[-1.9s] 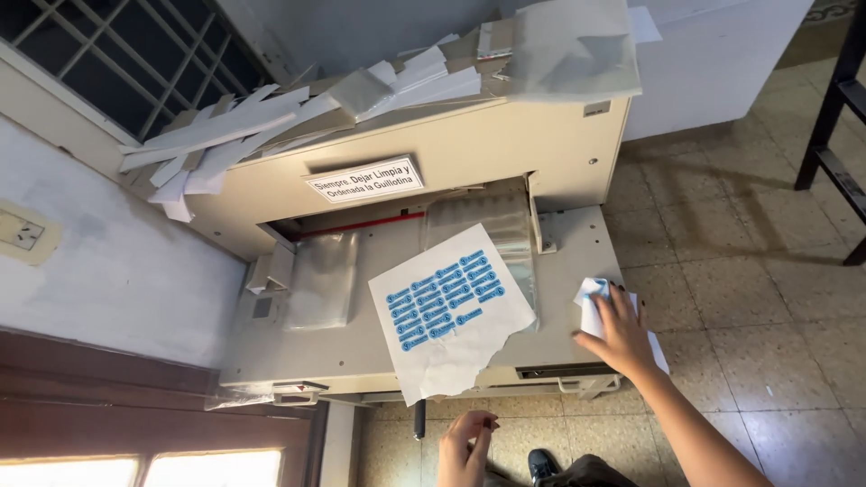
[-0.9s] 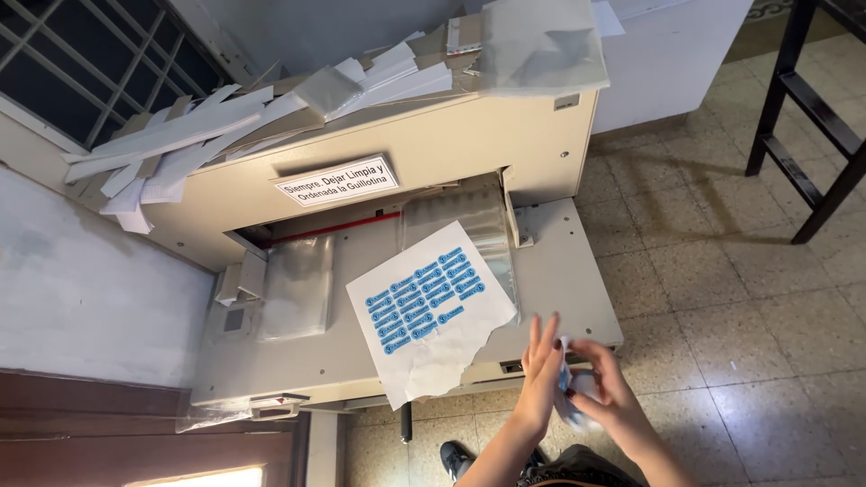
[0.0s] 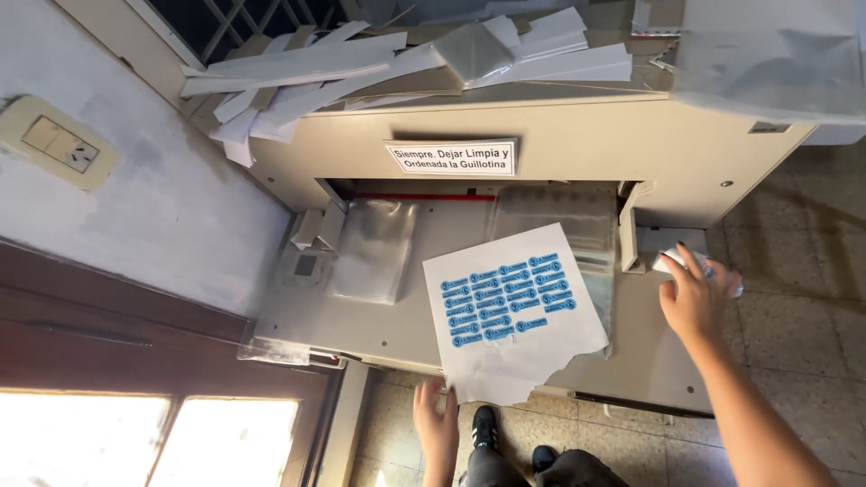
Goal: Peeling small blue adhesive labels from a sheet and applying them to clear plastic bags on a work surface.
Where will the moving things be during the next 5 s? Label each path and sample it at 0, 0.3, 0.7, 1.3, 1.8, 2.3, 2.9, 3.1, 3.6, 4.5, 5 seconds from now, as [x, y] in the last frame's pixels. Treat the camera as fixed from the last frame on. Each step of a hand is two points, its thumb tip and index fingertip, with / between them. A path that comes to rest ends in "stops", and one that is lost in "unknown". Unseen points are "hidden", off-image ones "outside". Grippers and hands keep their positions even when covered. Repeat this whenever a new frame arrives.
white sheet of blue labels: [511, 311] [510, 311] [456, 301] [378, 298] [368, 292] [368, 293] [414, 282] [395, 275] [386, 281] stops
small blue adhesive label: [467, 340] hidden hidden hidden hidden [362, 315] [548, 285] [610, 332] hidden hidden hidden
left hand: [452, 390]/[447, 385] [472, 357]/[433, 330] [418, 344]/[421, 337] [347, 353]/[355, 343] [343, 348]/[343, 349] [342, 332]/[338, 336] [336, 295]/[329, 280] [331, 292]/[322, 281] [498, 361]/[500, 326] [525, 347]/[533, 328] [531, 329]/[537, 323]
right hand: [673, 283]/[662, 260] [618, 320]/[610, 307] [423, 344]/[417, 325] [349, 343]/[344, 333] [339, 335]/[336, 326] [347, 323]/[343, 316] [532, 274]/[522, 275] [600, 321]/[588, 318] [575, 366]/[580, 335] [588, 378]/[589, 343] [630, 364]/[606, 337]

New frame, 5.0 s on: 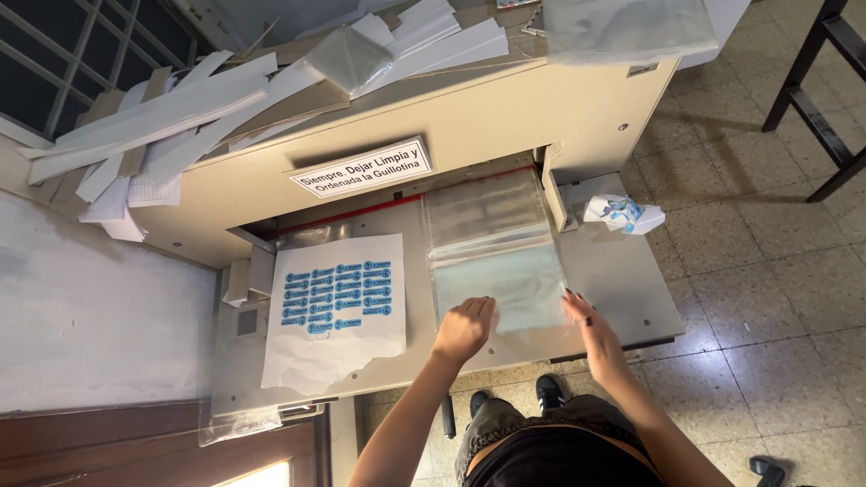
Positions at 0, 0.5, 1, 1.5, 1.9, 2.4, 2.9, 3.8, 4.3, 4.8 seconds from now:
small blue adhesive label: hidden hidden hidden hidden [592, 328] [587, 331] hidden hidden hidden [539, 357]
left hand: [490, 311]/[494, 303] [497, 350]/[499, 336] [535, 318]/[516, 274] [527, 277]/[509, 240] [522, 335]/[508, 300] [511, 386]/[508, 347] [508, 396]/[508, 361] [512, 401]/[509, 365] [514, 388]/[512, 366] [526, 367]/[538, 383]
right hand: [586, 316]/[559, 297] [594, 329]/[565, 319] [613, 273]/[554, 260] [615, 305]/[561, 292] [608, 317]/[569, 334] [595, 329]/[572, 351] [593, 369]/[573, 346] [593, 371]/[575, 348] [581, 368]/[568, 347] [534, 372]/[551, 353]

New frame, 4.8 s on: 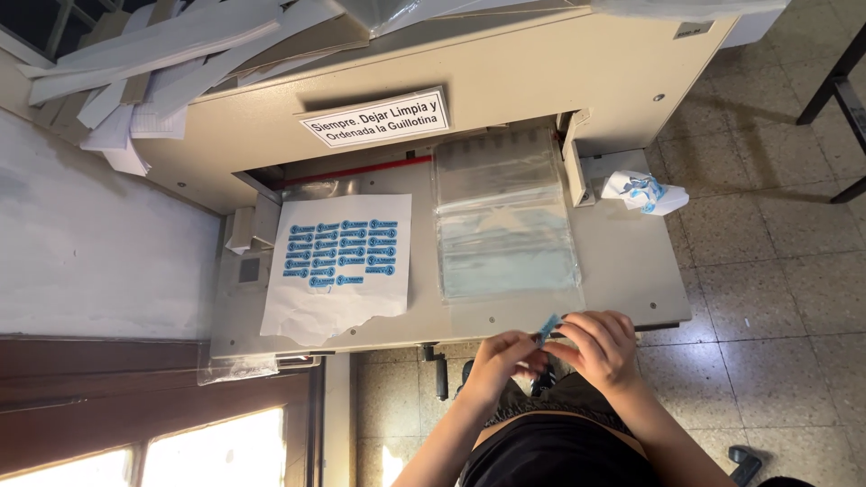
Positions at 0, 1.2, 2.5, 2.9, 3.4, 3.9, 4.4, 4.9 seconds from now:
small blue adhesive label: [547, 329] [515, 294] [510, 297] [507, 295] [517, 302] [513, 232] [510, 171] [495, 148]
clear plastic bag: [510, 275] [510, 275] [510, 275] [510, 275] [510, 266] [510, 231] [511, 224] [503, 205]
left hand: [533, 337]/[543, 355] [502, 300]/[495, 303] [504, 301]/[492, 306] [501, 299]/[466, 298] [495, 327]/[510, 330] [495, 212]/[498, 195] [513, 245]/[525, 225] [501, 215]/[510, 191]
right hand: [540, 344]/[560, 327] [526, 300]/[530, 291] [526, 300]/[531, 295] [528, 298]/[537, 294] [545, 346]/[537, 309] [609, 281]/[617, 258] [610, 303]/[608, 282] [607, 303]/[603, 279]

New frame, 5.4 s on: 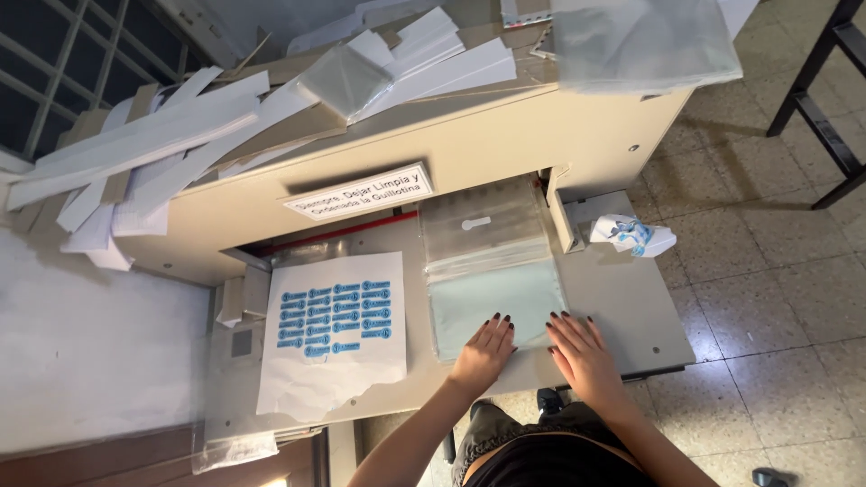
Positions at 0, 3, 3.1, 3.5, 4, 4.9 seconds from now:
right hand: [553, 350]/[546, 326] [557, 314]/[545, 314] [553, 344]/[542, 342] [554, 377]/[547, 373] [563, 393]/[554, 364] [578, 401]/[568, 366]

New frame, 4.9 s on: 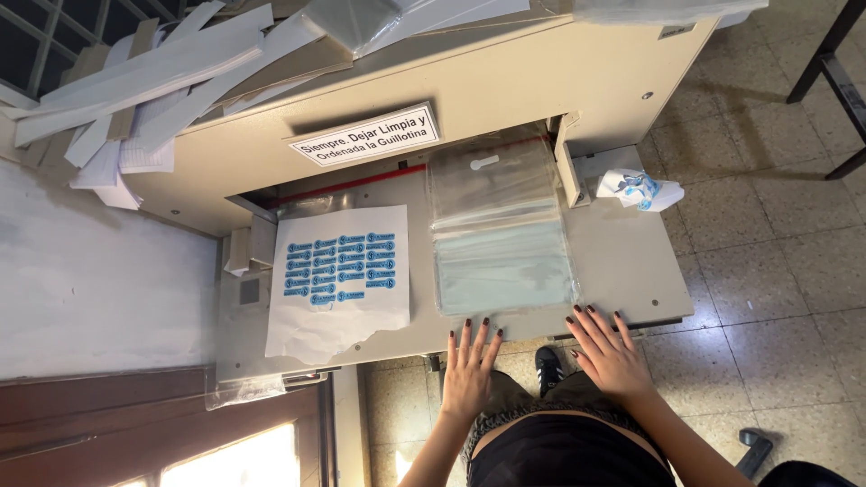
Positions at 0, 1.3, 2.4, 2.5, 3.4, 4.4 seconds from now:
small blue adhesive label: [380, 284] [380, 284] [375, 280] [374, 278] [477, 351] [530, 303]
left hand: [486, 373]/[501, 333] [451, 337]/[463, 321] [383, 290]/[384, 288] [370, 291]/[374, 289] [458, 355]/[457, 337] [491, 315]/[485, 307]
right hand: [575, 353]/[567, 320] [460, 291]/[455, 283] [383, 282]/[390, 280] [377, 284]/[385, 283] [481, 344]/[479, 344] [542, 299]/[543, 297]

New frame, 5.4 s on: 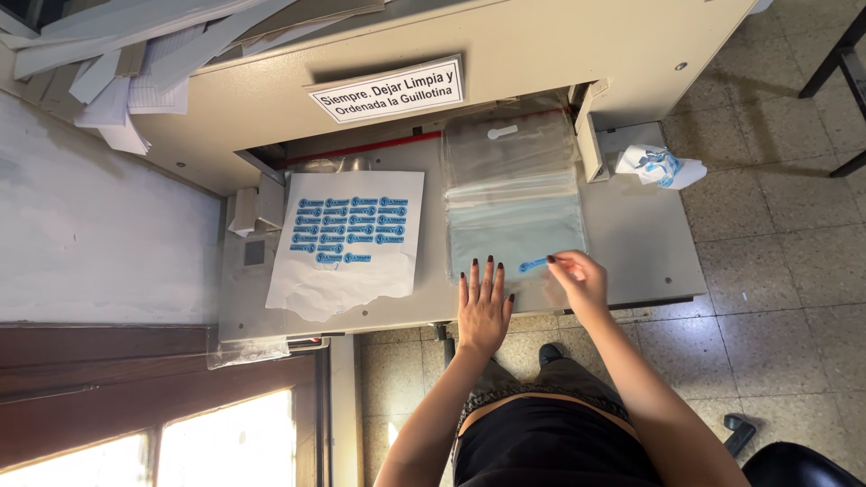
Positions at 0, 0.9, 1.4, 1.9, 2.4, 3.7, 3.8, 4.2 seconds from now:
small blue adhesive label: [533, 264] [520, 275] [520, 277] [521, 278] [525, 277] [521, 169] stops
clear plastic bag: [517, 243] [517, 243] [517, 243] [517, 243] [517, 243] [525, 212] [522, 203] [522, 203]
left hand: [512, 297]/[502, 267] [512, 279]/[505, 282] [512, 280]/[505, 284] [513, 281]/[504, 288] [501, 281]/[490, 279] [525, 223]/[533, 195] [536, 248]/[542, 225] [534, 276]/[535, 257]
right hand: [544, 263]/[548, 258] [532, 273]/[540, 274] [531, 275]/[540, 278] [531, 273]/[542, 278] [547, 273]/[561, 281] [595, 257]/[605, 240] [573, 267]/[575, 239] [558, 281]/[555, 265]

